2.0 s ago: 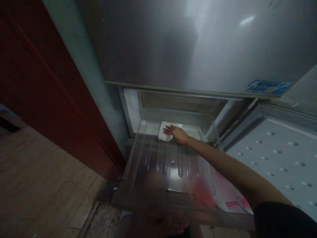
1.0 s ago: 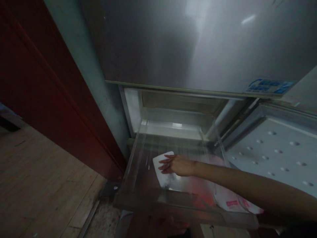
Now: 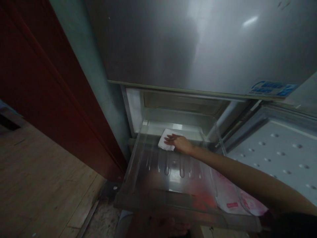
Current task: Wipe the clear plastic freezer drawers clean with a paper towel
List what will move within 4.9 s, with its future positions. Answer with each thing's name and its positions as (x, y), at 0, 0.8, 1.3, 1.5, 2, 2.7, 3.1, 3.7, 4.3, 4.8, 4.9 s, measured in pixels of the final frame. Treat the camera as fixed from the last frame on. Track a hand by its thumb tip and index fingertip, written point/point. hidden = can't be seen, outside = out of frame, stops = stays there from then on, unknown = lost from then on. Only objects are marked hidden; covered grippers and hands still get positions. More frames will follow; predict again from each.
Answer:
white paper towel: (168, 140) (166, 172) (167, 172) (164, 173) (163, 174) (165, 177) (166, 143) (166, 148) (167, 171) (167, 131) (167, 131)
right hand: (174, 146)/(163, 143) (170, 171)/(160, 172) (171, 169)/(162, 168) (168, 168)/(160, 168) (167, 170)/(162, 170) (165, 173)/(162, 173) (169, 141)/(164, 142) (170, 146)/(165, 149) (167, 171)/(165, 174) (172, 131)/(165, 132) (172, 130)/(165, 131)

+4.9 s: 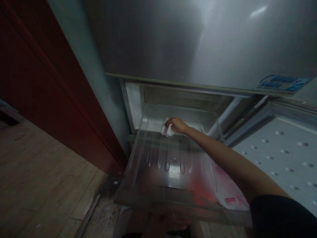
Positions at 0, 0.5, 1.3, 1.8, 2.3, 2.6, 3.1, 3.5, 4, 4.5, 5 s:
white paper towel: (168, 128) (165, 157) (168, 140) (167, 135) (166, 175) (167, 167) (168, 130) (167, 146) (166, 167) (169, 129) (167, 158)
right hand: (172, 126)/(165, 128) (173, 155)/(167, 162) (173, 138)/(166, 144) (173, 135)/(166, 140) (173, 172)/(168, 181) (173, 164)/(166, 171) (174, 129)/(166, 133) (173, 146)/(167, 150) (169, 168)/(165, 173) (173, 130)/(166, 131) (171, 159)/(164, 160)

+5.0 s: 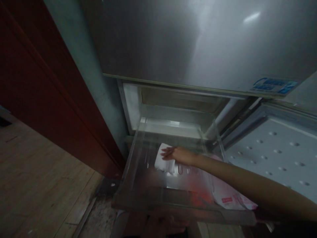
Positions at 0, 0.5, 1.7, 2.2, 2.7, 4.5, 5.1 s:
white paper towel: (165, 159) (166, 167) (163, 172) (165, 172) (166, 153) (173, 172) (173, 133)
left hand: (172, 217)/(182, 219) (173, 217)/(183, 217) (173, 217)/(180, 223) (171, 216)/(180, 221) (170, 216)/(178, 223) (173, 217)/(181, 228) (173, 216)/(183, 217)
right hand: (169, 160)/(162, 161) (168, 167)/(162, 170) (167, 172)/(161, 175) (165, 176)/(162, 177) (168, 155)/(163, 156) (175, 175)/(167, 179) (178, 133)/(168, 134)

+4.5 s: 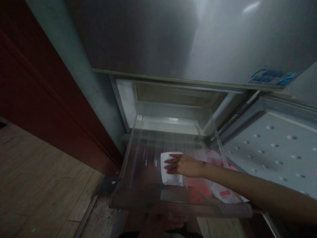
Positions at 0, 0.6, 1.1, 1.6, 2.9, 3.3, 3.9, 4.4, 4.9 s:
white paper towel: (171, 169) (171, 129) (170, 145) (172, 168) (172, 162) (172, 167) (171, 127) (171, 145) (173, 168)
left hand: (171, 214)/(180, 223) (170, 212)/(181, 212) (171, 212)/(179, 213) (171, 212)/(181, 215) (171, 213)/(180, 213) stops
right hand: (173, 171)/(166, 176) (175, 130)/(166, 131) (174, 148)/(166, 149) (174, 158)/(164, 161) (176, 167)/(167, 171) (177, 158)/(163, 158) (176, 128)/(166, 130) (177, 148)/(167, 149) (176, 164)/(165, 170)

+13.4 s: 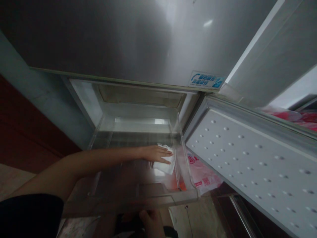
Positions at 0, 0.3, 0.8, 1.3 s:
white paper towel: (165, 159) (166, 132) (167, 146) (168, 169)
left hand: (163, 160)/(170, 164) (164, 133)/(170, 135) (165, 147)/(172, 148) (166, 172)/(172, 176)

